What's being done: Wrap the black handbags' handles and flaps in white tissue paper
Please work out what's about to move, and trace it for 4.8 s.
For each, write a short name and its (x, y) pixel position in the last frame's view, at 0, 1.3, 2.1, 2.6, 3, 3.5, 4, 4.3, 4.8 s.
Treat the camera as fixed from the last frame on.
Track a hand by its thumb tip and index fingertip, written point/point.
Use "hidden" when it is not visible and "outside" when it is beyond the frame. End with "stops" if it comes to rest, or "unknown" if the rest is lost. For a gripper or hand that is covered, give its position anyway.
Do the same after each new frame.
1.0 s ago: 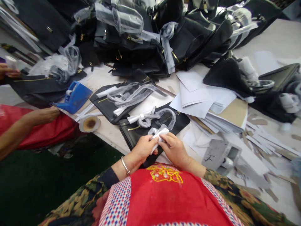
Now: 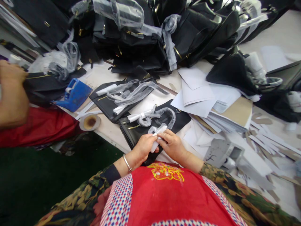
strip of clear tape: hidden hidden hidden hidden hidden hidden hidden (228, 183) (233, 203)

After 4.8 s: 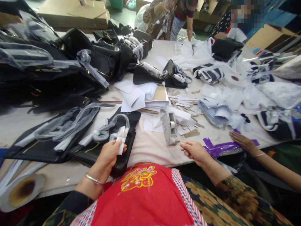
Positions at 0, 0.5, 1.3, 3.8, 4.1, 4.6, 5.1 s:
strip of clear tape: (180, 145) (158, 144) (118, 142) (128, 149) (127, 146) (125, 145) (121, 141)
right hand: (179, 145)/(180, 147) (174, 156)/(177, 159) (118, 143)/(123, 146) (129, 153)/(132, 155) (130, 134)/(129, 145) (125, 143)/(130, 145) (121, 140)/(125, 144)

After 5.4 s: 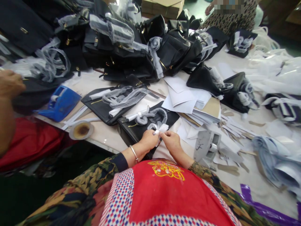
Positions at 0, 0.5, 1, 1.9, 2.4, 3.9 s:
strip of clear tape: (159, 133) (160, 132) (159, 132) (164, 136) (163, 139) (160, 134)
right hand: (161, 133)/(162, 138) (162, 132)/(164, 139) (159, 132)/(165, 137) (166, 136)/(167, 140) (164, 139)/(164, 143) (160, 132)/(161, 139)

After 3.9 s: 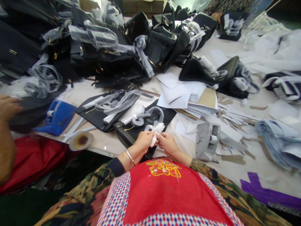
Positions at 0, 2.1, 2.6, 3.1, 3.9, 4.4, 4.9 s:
black handbag with wrapped handles: (142, 127) (146, 130) (148, 132) (145, 129) (147, 128) stops
left hand: (156, 131)/(156, 136) (158, 132)/(157, 138) (157, 126)/(155, 130) (160, 123)/(157, 128) (162, 128)/(159, 129) stops
right hand: (156, 133)/(158, 139) (160, 123)/(163, 129) (159, 127)/(162, 129) (157, 126)/(160, 127) (161, 125)/(163, 127) (226, 144)/(221, 144) (223, 158)/(221, 159)

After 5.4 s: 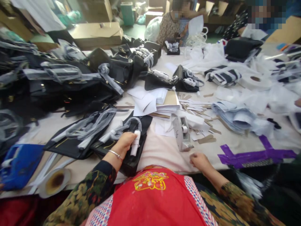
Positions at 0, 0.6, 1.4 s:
strip of clear tape: (190, 158) (135, 133) (137, 134)
right hand: (188, 156)/(189, 159) (136, 133)/(139, 136) (136, 135)/(140, 137)

